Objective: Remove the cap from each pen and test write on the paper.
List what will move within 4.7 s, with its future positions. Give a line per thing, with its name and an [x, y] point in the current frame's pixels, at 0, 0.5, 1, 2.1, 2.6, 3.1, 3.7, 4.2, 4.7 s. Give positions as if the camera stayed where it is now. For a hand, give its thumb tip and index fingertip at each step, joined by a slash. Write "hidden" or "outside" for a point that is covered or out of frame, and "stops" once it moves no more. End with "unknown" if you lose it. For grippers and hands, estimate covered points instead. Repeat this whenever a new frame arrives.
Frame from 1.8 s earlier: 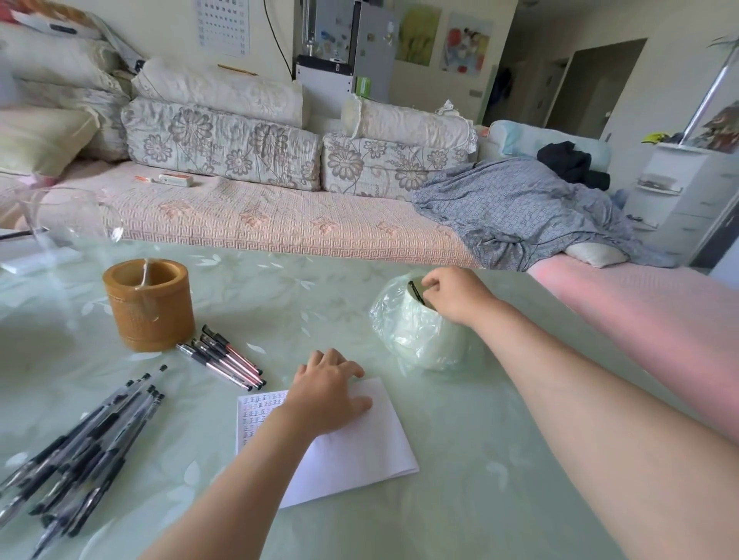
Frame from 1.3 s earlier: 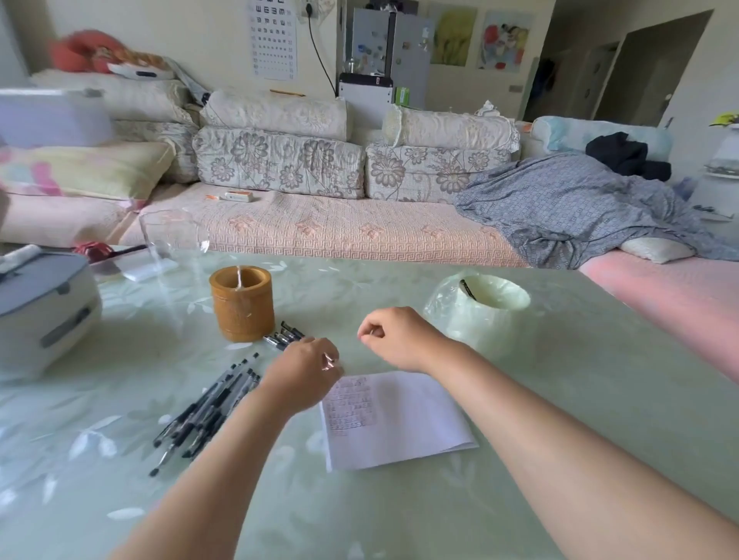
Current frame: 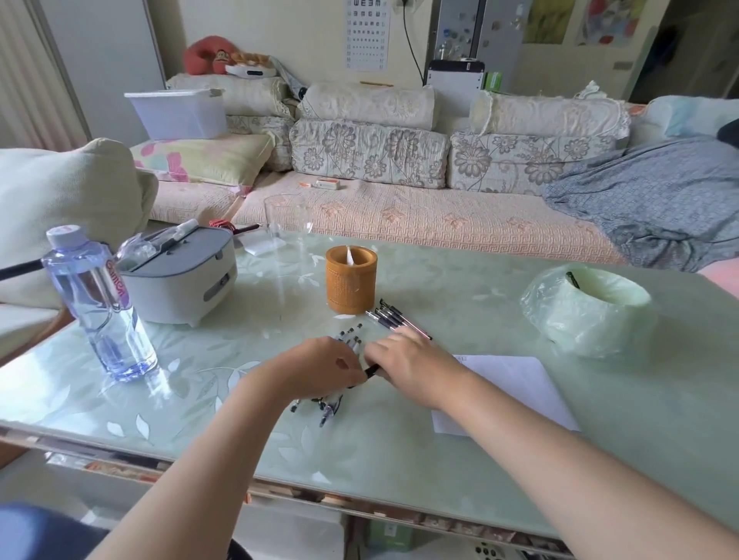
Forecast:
clear gel pen with black grip: [369, 372] [438, 358] [477, 365] [502, 372] [505, 386] [501, 387] stops
left hand: [362, 374]/[361, 377] [430, 362]/[427, 355] [445, 365]/[443, 359] [444, 388]/[439, 359] [453, 392]/[446, 361] stops
right hand: [381, 358]/[372, 360] [437, 358]/[437, 366] [453, 359]/[464, 370] [469, 377]/[461, 377] [463, 398]/[475, 396] stops

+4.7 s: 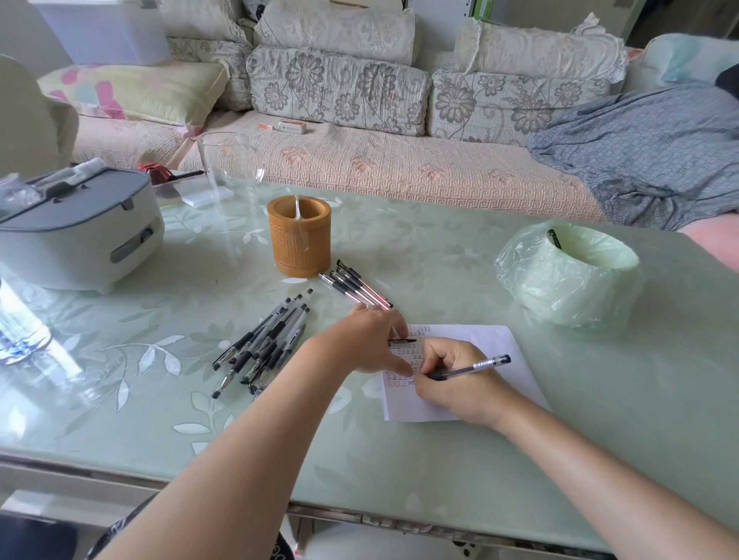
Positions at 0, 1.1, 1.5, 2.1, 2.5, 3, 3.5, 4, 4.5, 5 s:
clear gel pen with black grip: [465, 369] [470, 357] [460, 351] [456, 335] [461, 345] [465, 362] [404, 315] [384, 283] stops
left hand: [415, 370]/[406, 330] [399, 355]/[400, 337] [383, 325]/[392, 330] [390, 321]/[398, 333] [431, 343]/[424, 358] [436, 368]/[430, 381] [364, 292]/[369, 292] [303, 315]/[298, 310] [301, 316]/[308, 319] [294, 361]/[288, 361]
right hand: [420, 382]/[435, 381] [422, 360]/[426, 358] [464, 326]/[435, 307] [448, 336]/[434, 330] [428, 361]/[453, 359] [416, 375]/[454, 377] [423, 327]/[416, 320] [395, 292]/[397, 293] [334, 314]/[317, 312] [322, 349]/[299, 348]

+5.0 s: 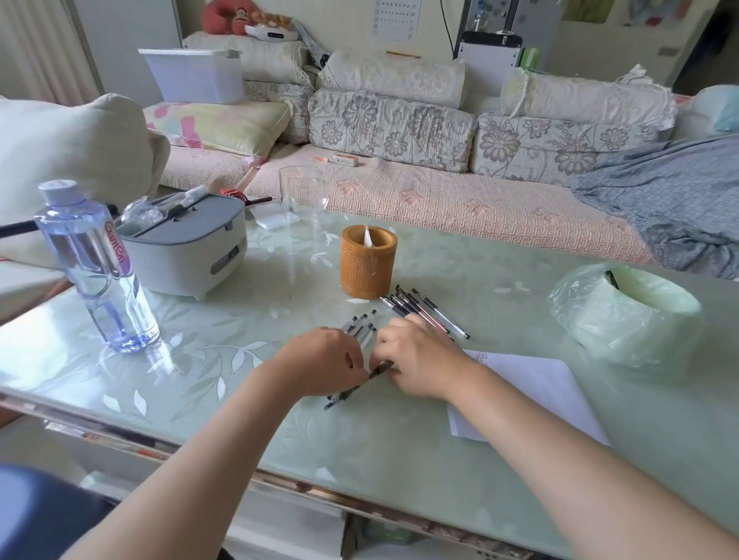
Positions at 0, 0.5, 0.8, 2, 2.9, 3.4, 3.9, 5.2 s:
retractable click pen: [359, 384] [413, 352] [454, 360] [540, 346] [530, 383] [530, 387] [533, 390] [534, 393]
left hand: [369, 373]/[362, 372] [398, 345]/[398, 361] [448, 340]/[440, 359] [474, 389]/[471, 370] [476, 390]/[474, 368] stops
right hand: [391, 365]/[370, 362] [432, 361]/[419, 352] [467, 365]/[464, 371] [518, 322]/[506, 318] [484, 396]/[496, 396] [480, 397]/[498, 398] [484, 402]/[498, 400] [484, 406]/[499, 405]

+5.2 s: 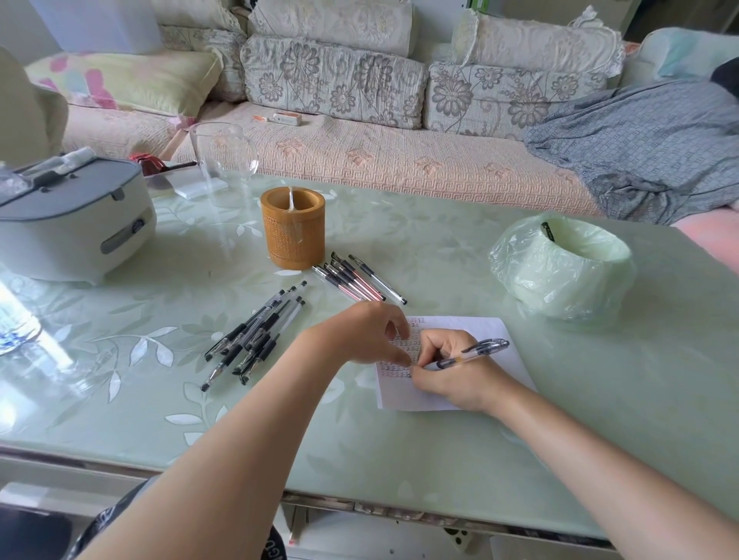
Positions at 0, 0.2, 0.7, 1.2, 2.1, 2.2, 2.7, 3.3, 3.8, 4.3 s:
retractable click pen: [464, 357] [464, 358] [472, 335] [438, 311] [419, 309] [417, 304] [384, 270] stops
clear gel pen with black cap: hidden hidden hidden hidden [305, 324] [306, 323] [310, 322] [325, 323] [381, 330] [408, 330]
left hand: [412, 360]/[407, 335] [412, 359]/[407, 334] [406, 357]/[405, 335] [297, 313]/[304, 298] [298, 323]/[300, 315] [298, 322]/[301, 315] [299, 318]/[299, 324] [309, 316]/[318, 317] [350, 327]/[355, 321] [368, 329]/[377, 323]
right hand: [415, 374]/[430, 372] [415, 374]/[430, 372] [420, 329]/[433, 345] [402, 308]/[396, 290] [404, 273]/[408, 296] [414, 299]/[405, 300] [402, 271]/[390, 267] [386, 290]/[356, 277] [409, 325]/[393, 323] [444, 331]/[425, 327]

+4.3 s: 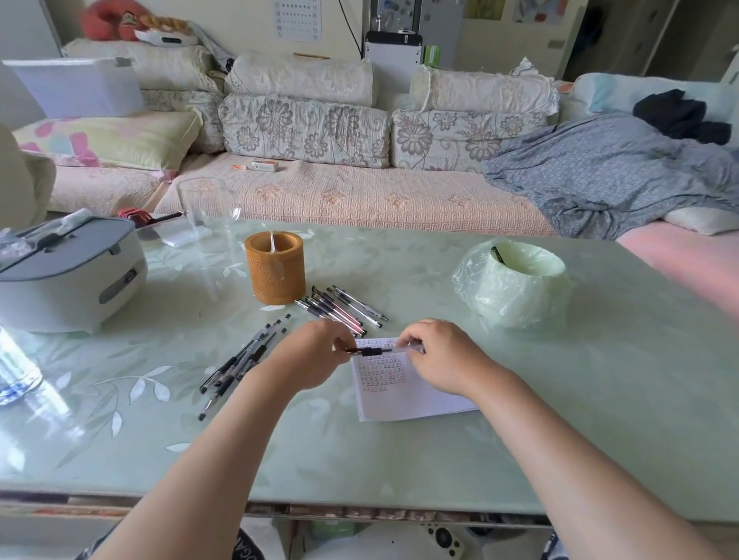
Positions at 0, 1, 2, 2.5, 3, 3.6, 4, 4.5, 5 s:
clear gel pen with black cap: [382, 350] [420, 351] [423, 346] [435, 357] [434, 367] stops
left hand: [347, 351]/[355, 346] [385, 348]/[385, 347] [375, 367]/[373, 347] [384, 371]/[377, 348] [389, 374]/[376, 348] stops
right hand: [413, 348]/[397, 345] [391, 347]/[403, 361] [399, 361]/[387, 345] [399, 378]/[404, 374] [397, 383]/[405, 381] [396, 385]/[410, 380] stops

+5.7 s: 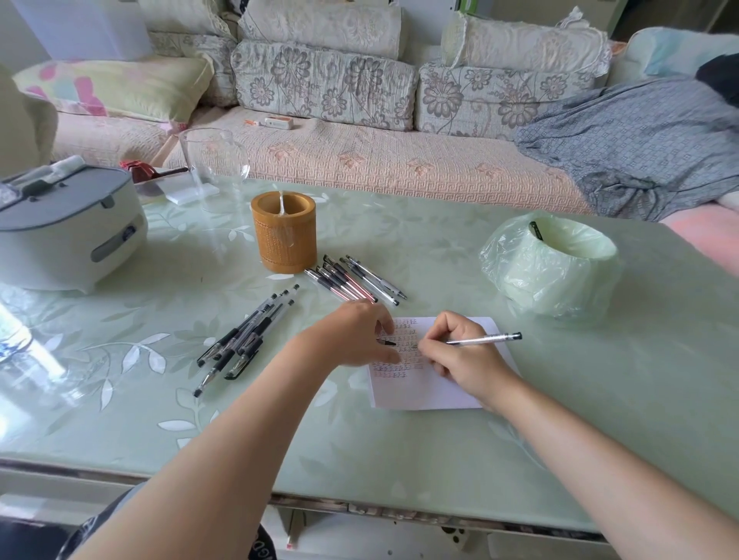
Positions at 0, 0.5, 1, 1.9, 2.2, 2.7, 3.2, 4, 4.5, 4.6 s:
clear gel pen with black cap: [475, 341] [455, 317] [439, 317] [441, 343] [440, 351] [405, 313] [401, 278] [380, 275] stops
clear gel pen with black end: hidden hidden hidden hidden hidden hidden hidden [297, 326] [369, 310] [368, 308]
left hand: [400, 356]/[391, 329] [379, 330]/[386, 330] [374, 313]/[380, 312] [411, 362]/[407, 367] [410, 362]/[405, 368] [341, 306]/[345, 293] [282, 315]/[285, 300] [290, 314]/[299, 313] [366, 307]/[374, 301] [366, 312]/[372, 306]
right hand: [422, 349]/[433, 346] [441, 315]/[425, 285] [427, 319]/[417, 310] [388, 369]/[434, 364] [390, 369]/[425, 367] [423, 322]/[405, 313] [420, 289]/[413, 286] [411, 293]/[387, 271] [386, 307]/[373, 304] [401, 305]/[390, 306]

